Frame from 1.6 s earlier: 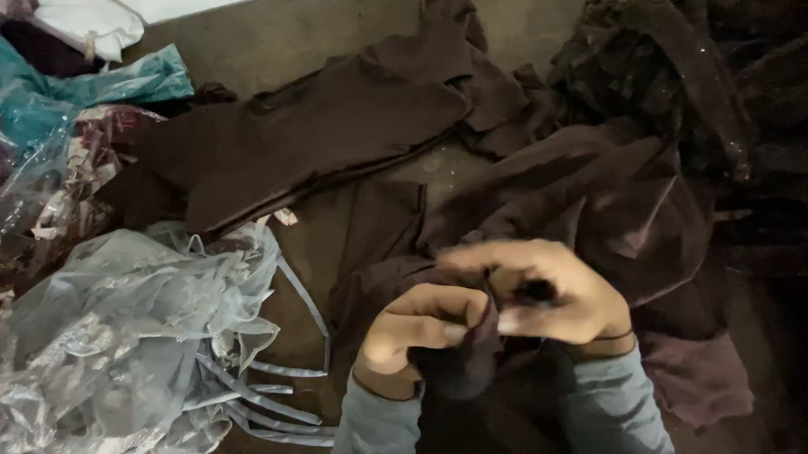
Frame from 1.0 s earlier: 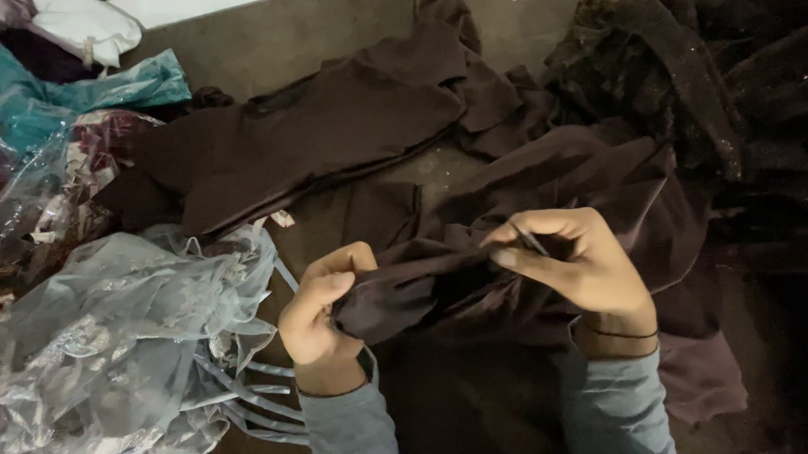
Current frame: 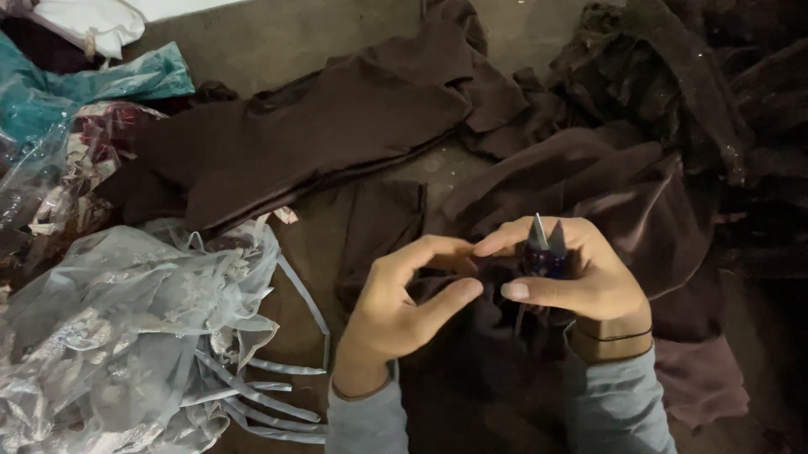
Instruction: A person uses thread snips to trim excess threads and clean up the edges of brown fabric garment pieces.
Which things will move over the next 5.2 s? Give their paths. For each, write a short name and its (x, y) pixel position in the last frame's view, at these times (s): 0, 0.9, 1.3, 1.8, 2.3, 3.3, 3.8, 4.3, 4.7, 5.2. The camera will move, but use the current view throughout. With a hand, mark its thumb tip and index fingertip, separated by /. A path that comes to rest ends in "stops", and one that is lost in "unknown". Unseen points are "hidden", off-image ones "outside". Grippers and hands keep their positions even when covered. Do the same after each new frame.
blue-handled thread snips: (547, 253) (523, 236) (567, 239) (549, 251) (530, 262) (548, 261) (533, 238) (544, 235) (564, 239) (588, 221)
left hand: (482, 280)/(483, 251) (430, 266)/(415, 258) (446, 290)/(422, 289) (442, 262)/(420, 241) (454, 265)/(430, 225) (463, 278)/(441, 233) (433, 271)/(419, 234) (364, 257)/(360, 229) (455, 272)/(456, 246) (451, 278)/(435, 282)
right hand: (505, 291)/(483, 251) (466, 260)/(473, 232) (535, 232)/(536, 254) (547, 211)/(522, 172) (492, 275)/(503, 231) (506, 261)/(511, 242) (476, 272)/(488, 210) (516, 238)/(516, 249) (536, 238)/(535, 251) (565, 224)/(560, 241)

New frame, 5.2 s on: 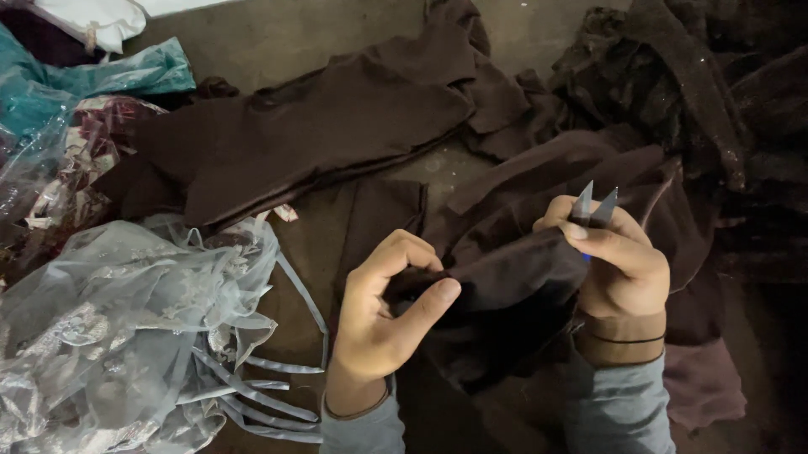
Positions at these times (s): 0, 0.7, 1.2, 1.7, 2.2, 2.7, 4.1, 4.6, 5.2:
blue-handled thread snips: (591, 224) (560, 250) (535, 285) (525, 285) (535, 288) (545, 283) (551, 273) (603, 302) (687, 349)
left hand: (453, 280)/(437, 284) (423, 258)/(419, 261) (446, 285)/(453, 236) (443, 289)/(450, 237) (436, 292)/(450, 244) (447, 292)/(457, 240) (439, 289)/(453, 242) (424, 279)/(437, 238) (420, 282)/(433, 242)
right hand: (568, 227)/(561, 245) (536, 251)/(532, 190) (509, 294)/(520, 271) (525, 288)/(522, 282) (512, 292)/(521, 275) (513, 292)/(520, 275) (516, 280)/(545, 261) unknown

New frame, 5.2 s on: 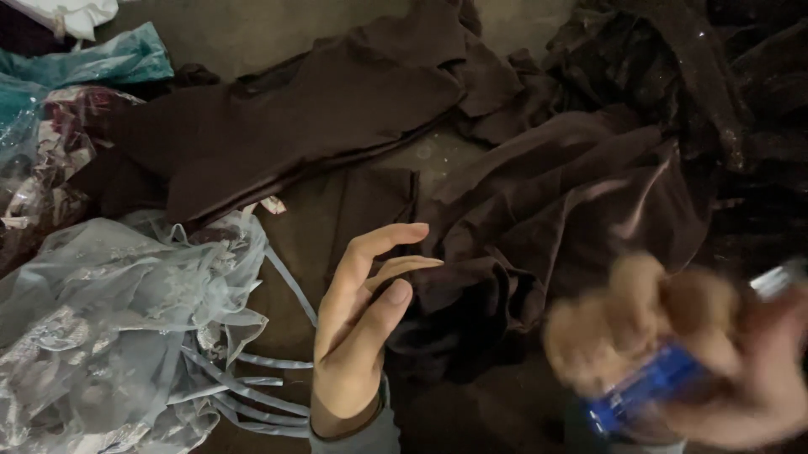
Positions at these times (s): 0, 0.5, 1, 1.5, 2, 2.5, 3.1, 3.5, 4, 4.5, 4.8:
blue-handled thread snips: (682, 356) (562, 282) (546, 244) (593, 218) (591, 223) (511, 274) (575, 257) (556, 203) (510, 284) (486, 296) (487, 296)
brown satin garment: (538, 240) (537, 238) (537, 242) (531, 246) (526, 247) (531, 244) (521, 248) (520, 249) (515, 245) (506, 244) (506, 245)
left hand: (400, 285)/(415, 240) (390, 269)/(415, 232) (399, 284)/(429, 236) (435, 302)/(438, 238) (405, 270)/(421, 219) (422, 272)/(428, 277) (413, 289)/(384, 302) (409, 301)/(417, 252) (403, 300)/(430, 258) (411, 304)/(431, 238) (412, 302)/(437, 242)
right hand: (785, 300)/(704, 382) (498, 292)/(493, 300) (498, 245)/(491, 263) (543, 206)/(528, 222) (539, 219)/(533, 241) (459, 307)/(486, 289) (533, 260)/(560, 295) (528, 188)/(501, 198) (492, 301)/(514, 268) (467, 306)/(489, 286) (469, 310)/(494, 290)

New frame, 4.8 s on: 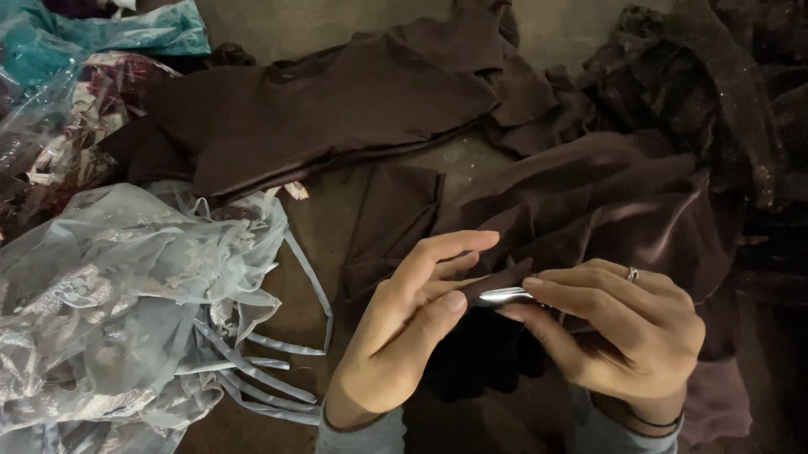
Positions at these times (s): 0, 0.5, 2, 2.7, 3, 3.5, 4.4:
blue-handled thread snips: (525, 298) (535, 292) (534, 223) (546, 232) (588, 242) (586, 245) (593, 229)
brown satin garment: (561, 247) (560, 248) (553, 244) (538, 250) (549, 253) (574, 251) (576, 252)
left hand: (459, 293)/(488, 238) (454, 297)/(483, 232) (368, 263)/(364, 201) (330, 267)/(343, 221) (347, 258)/(362, 238) (478, 264)/(483, 257) (472, 257)/(472, 243)
right hand: (505, 309)/(535, 292) (509, 296)/(547, 283) (463, 254)/(517, 204) (514, 236)/(506, 240) (560, 233)/(531, 225) (550, 238)/(542, 267) (562, 217)/(551, 248)

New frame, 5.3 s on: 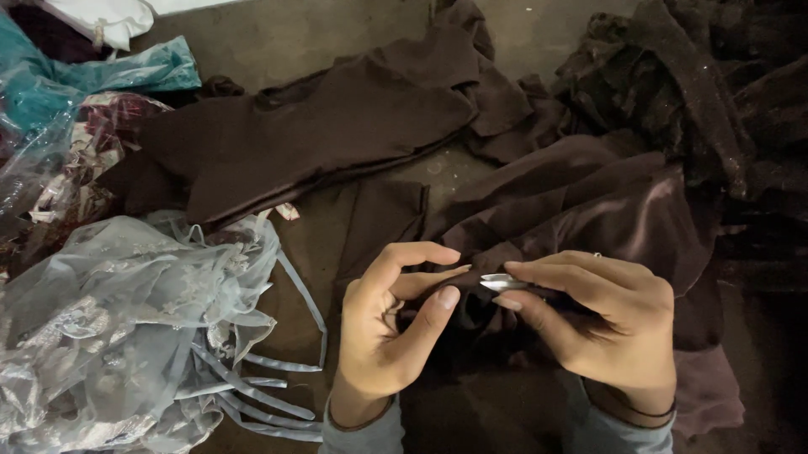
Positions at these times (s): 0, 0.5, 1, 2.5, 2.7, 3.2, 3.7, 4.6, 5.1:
blue-handled thread snips: (523, 285) (556, 271) (534, 285) (573, 253) (559, 264) (535, 277) (559, 257) (528, 296) (531, 297)
left hand: (453, 290)/(453, 257) (447, 285)/(446, 258) (453, 291)/(453, 257) (436, 280)/(438, 255) (422, 268)/(416, 239) (451, 278)/(458, 243) (444, 280)/(454, 288) (470, 298)/(487, 299) (470, 301)/(489, 299)
right hand: (500, 298)/(516, 276) (523, 273)/(531, 255) (500, 292)/(515, 270) (551, 259)/(543, 195) (523, 274)/(521, 233) (490, 284)/(500, 290) (532, 258)/(530, 204) (500, 311)/(508, 282) (496, 316)/(508, 279)

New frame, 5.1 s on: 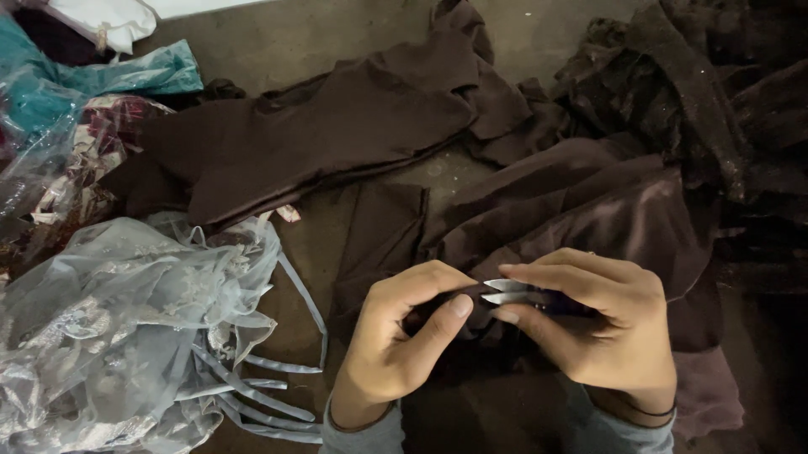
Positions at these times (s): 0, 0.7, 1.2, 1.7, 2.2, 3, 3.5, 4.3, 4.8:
blue-handled thread snips: (530, 295) (513, 273) (546, 247) (567, 245) (542, 273) (501, 282) (530, 257) (532, 275) (535, 277)
brown satin garment: (553, 248) (555, 252) (531, 254) (511, 265) (543, 264) (546, 259) (526, 261) (552, 259) (552, 262)
left hand: (470, 298)/(489, 297) (448, 268)/(473, 255) (317, 239)/(340, 230) (327, 250)/(353, 246) (425, 254)/(445, 254) (409, 255)/(425, 248) (308, 234)/(327, 228) (475, 295)/(473, 286) (445, 276)/(447, 274)
right hand: (496, 314)/(507, 277) (471, 284)/(485, 258) (500, 251)/(522, 246) (537, 237)/(519, 253) (472, 296)/(479, 244) (448, 292)/(465, 282) (487, 265)/(495, 266) (479, 286)/(490, 286) (480, 305)/(479, 249)

